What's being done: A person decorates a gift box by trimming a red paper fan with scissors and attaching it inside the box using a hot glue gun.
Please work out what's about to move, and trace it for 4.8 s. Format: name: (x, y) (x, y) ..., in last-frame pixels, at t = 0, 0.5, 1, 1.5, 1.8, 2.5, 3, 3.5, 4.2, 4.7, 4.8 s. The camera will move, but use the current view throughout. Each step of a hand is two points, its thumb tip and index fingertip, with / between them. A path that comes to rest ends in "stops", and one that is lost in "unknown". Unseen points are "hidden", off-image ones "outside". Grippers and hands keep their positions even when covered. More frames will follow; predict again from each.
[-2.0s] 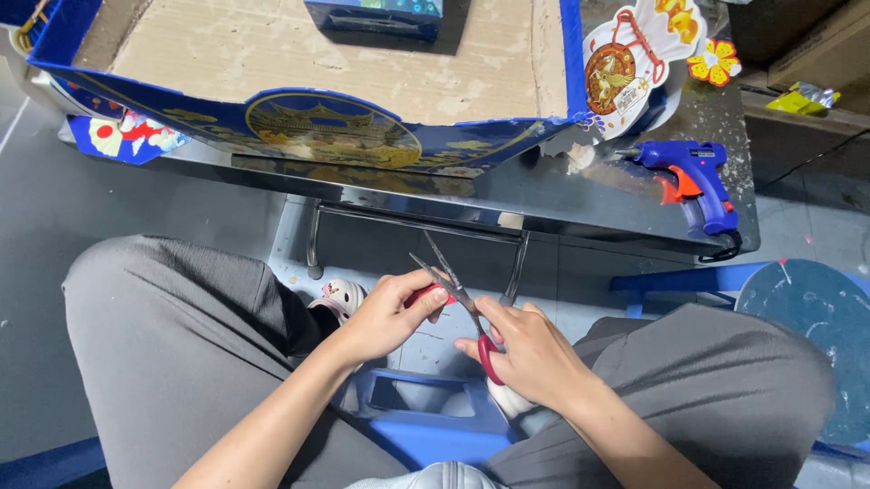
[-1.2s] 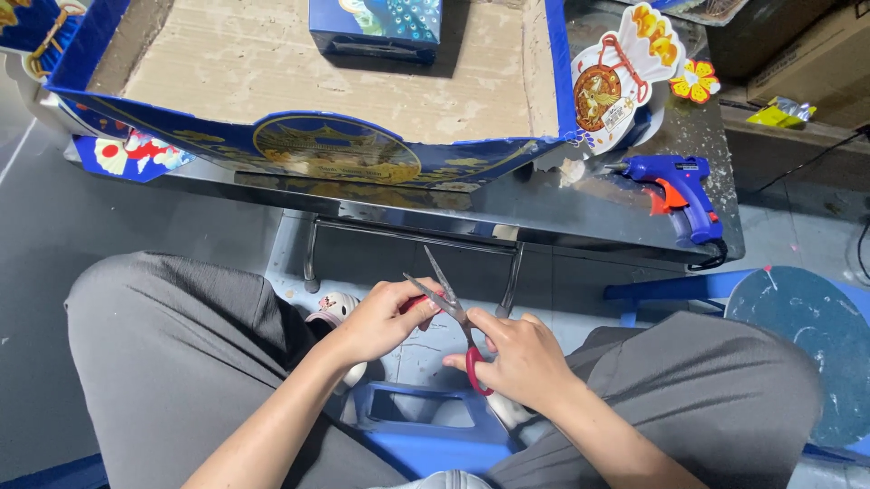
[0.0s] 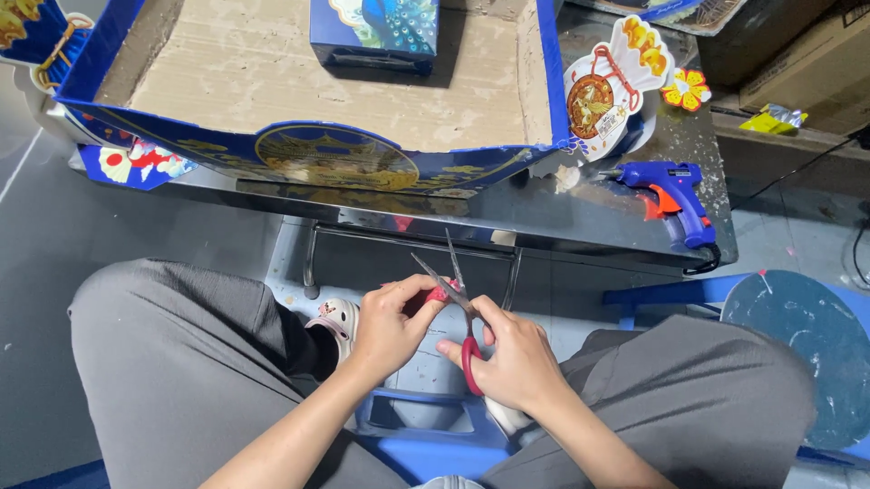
red pleated paper fan: (430, 295) (408, 285) (408, 283) (410, 283) (412, 282) (415, 284) (432, 293) (424, 308) (422, 309) (415, 316) (415, 316)
left hand: (443, 297)/(444, 292) (441, 296)/(447, 286) (440, 293)/(444, 285) (441, 296)/(445, 286) (442, 296)/(445, 291) (439, 297)/(444, 283) (442, 300)/(455, 290) (438, 323)/(455, 304) (441, 321)/(453, 311) (439, 329)/(454, 316) (435, 329)/(450, 316)
right hand: (440, 346)/(463, 322) (442, 342)/(465, 331) (440, 342)/(469, 319) (445, 343)/(469, 324) (447, 337)/(471, 321) (459, 340)/(474, 318) (455, 342)/(478, 307) (463, 356)/(473, 324) (454, 368)/(467, 331) (462, 357)/(471, 335) (465, 358)/(471, 336)

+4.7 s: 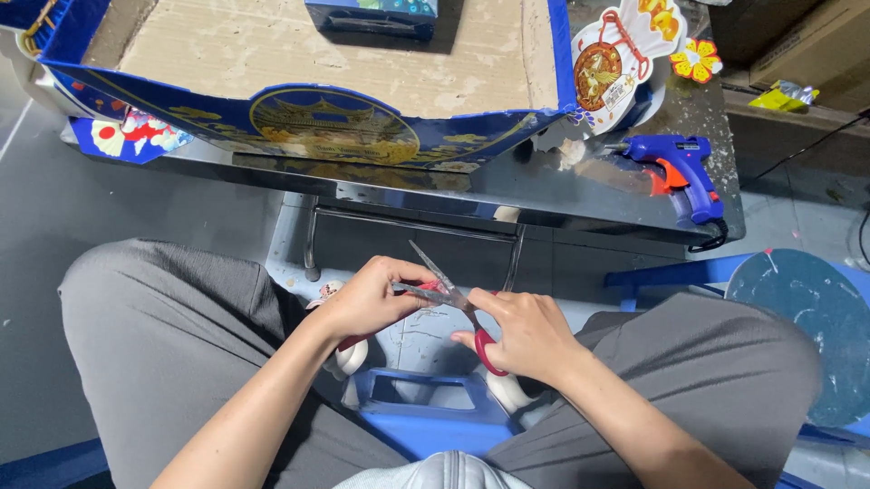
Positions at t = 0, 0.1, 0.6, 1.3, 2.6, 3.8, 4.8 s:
red-handled scissors: (462, 303) (462, 303) (464, 300) (508, 263) (512, 264) (554, 264) (482, 279)
red pleated paper fan: (415, 293) (415, 293) (416, 292) (412, 303) (461, 351) (473, 361) (420, 312)
left hand: (439, 307)/(454, 293) (435, 307)/(450, 293) (436, 307)/(449, 298) (445, 284)/(452, 265) (477, 309)/(481, 290) (503, 325)/(506, 316) (455, 283)/(453, 286)
right hand: (462, 335)/(471, 313) (466, 335)/(471, 314) (469, 326)/(474, 310) (482, 291)/(499, 276) (484, 290)/(493, 264) (515, 293)/(530, 280) (472, 310)/(492, 265)

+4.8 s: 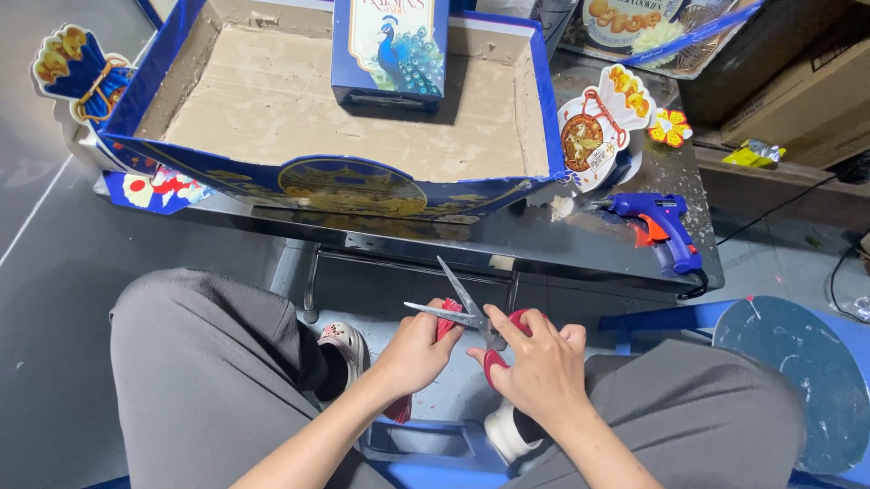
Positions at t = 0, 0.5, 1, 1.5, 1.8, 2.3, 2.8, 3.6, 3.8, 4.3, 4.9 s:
left hand: (457, 328)/(455, 330) (456, 328)/(442, 350) (456, 328)/(449, 344) stops
right hand: (474, 354)/(492, 310) (480, 352)/(492, 323) (480, 349)/(494, 325) (479, 357)/(491, 324) (475, 359)/(486, 326) (472, 365)/(484, 329) (471, 367)/(478, 337) (476, 368)/(483, 335) (478, 361)/(486, 332) (466, 361)/(484, 326) (469, 353)/(484, 319)

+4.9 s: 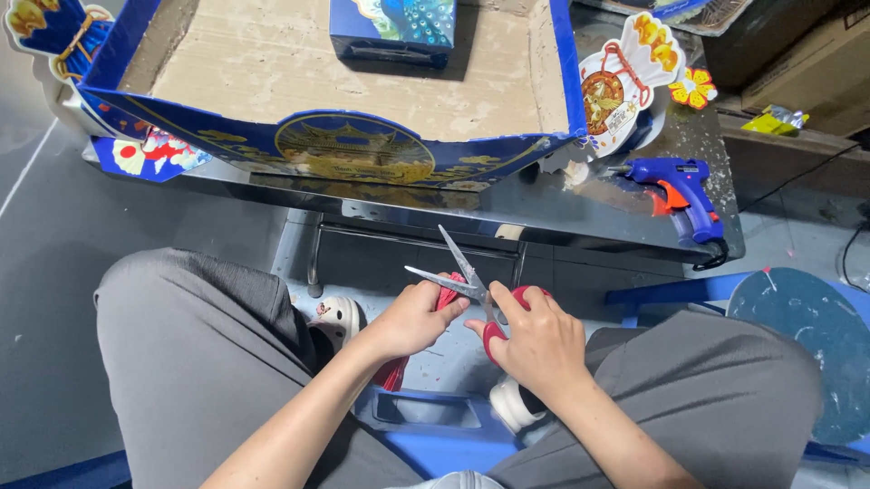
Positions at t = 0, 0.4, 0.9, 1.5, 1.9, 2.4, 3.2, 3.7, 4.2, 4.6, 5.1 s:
red-handled scissors: (484, 296) (476, 297) (476, 298) (477, 293) (473, 296) (473, 298) (473, 301) (472, 302) (470, 302) (469, 307) (516, 300)
red pleated paper fan: (419, 330) (414, 333) (413, 331) (416, 332) (415, 334) (416, 334) (414, 330) (413, 334) (416, 327) (412, 331) (431, 309)
left hand: (458, 301)/(455, 312) (459, 305)/(445, 319) (464, 297)/(456, 307) (461, 299)/(438, 317) (458, 300)/(444, 320) (459, 301)/(445, 322) (453, 301)/(450, 304) (442, 311)/(440, 308) (441, 309)/(435, 306) (430, 317)/(427, 309) (474, 308)/(455, 296)
right hand: (478, 325)/(493, 291) (481, 331)/(487, 303) (467, 333)/(486, 301) (462, 331)/(493, 298) (466, 327)/(492, 294) (460, 334)/(487, 299) (467, 333)/(484, 298) (476, 335)/(485, 306) (471, 333)/(483, 301) (481, 336)/(482, 307) (504, 336)/(519, 309)

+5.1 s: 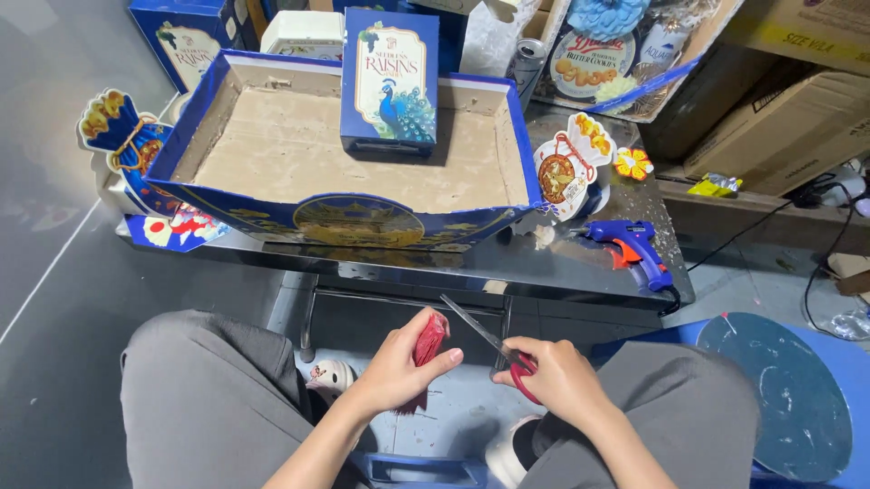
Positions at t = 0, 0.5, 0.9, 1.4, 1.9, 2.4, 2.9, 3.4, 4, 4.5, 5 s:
red-handled scissors: (500, 348) (497, 342) (482, 343) (630, 326) (677, 225) (615, 188) stops
red pleated paper fan: (424, 356) (418, 334) (422, 342) (384, 365) (371, 379) (414, 373) (416, 377) (407, 360) (454, 339) (458, 339) (460, 342)
blue hot glue gun: (631, 242) (631, 242) (631, 242) (631, 242) (631, 242) (631, 242) (631, 242) (632, 239) (633, 239) (595, 296) (571, 307)
left hand: (462, 353)/(445, 344) (438, 330)/(445, 322) (446, 341)/(457, 328) (404, 317)/(407, 284) (355, 335)/(377, 319) (398, 336)/(405, 336) (406, 341)/(409, 341) (381, 328)/(387, 321) (434, 347)/(435, 326) stops
right hand: (491, 381)/(504, 356) (482, 385)/(490, 345) (467, 386)/(477, 345) (581, 339)/(605, 300) (638, 226)/(667, 222) (615, 185)/(625, 196) (639, 162)/(617, 155) (616, 269)/(660, 251) (617, 261)/(650, 265) (604, 329)/(622, 296) (589, 337)/(595, 307)

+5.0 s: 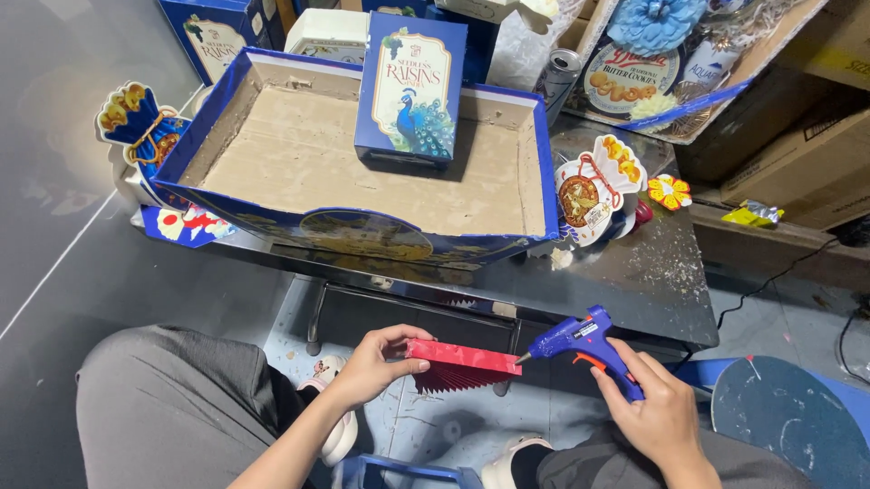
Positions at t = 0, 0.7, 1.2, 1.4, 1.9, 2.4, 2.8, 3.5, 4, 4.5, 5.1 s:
red pleated paper fan: (462, 365) (462, 361) (492, 394) (468, 396) (472, 373) (468, 371) (472, 372) (480, 383) (484, 359) (444, 133) (466, 134)
blue hot glue gun: (582, 341) (599, 339) (660, 327) (619, 340) (583, 348) (575, 348) (576, 344) (678, 321) (645, 278) (658, 211) (658, 211)
left hand: (429, 366)/(432, 342) (418, 350)/(422, 327) (450, 407)/(453, 396) (428, 394)/(434, 405) (432, 377)/(443, 389) (429, 375)/(441, 389) (432, 377)/(445, 390) (432, 377)/(445, 391) (426, 400)/(453, 365) (384, 200)/(410, 169) (408, 172)/(423, 166)
right hand: (598, 374)/(608, 343) (599, 378)/(625, 339) (637, 363)/(681, 338) (610, 375)/(644, 345) (600, 380)/(607, 351) (599, 380)/(602, 352) (603, 375)/(604, 349) (671, 356)/(702, 336) (628, 301)/(678, 279) (640, 194)/(639, 171) (575, 211)/(568, 213)

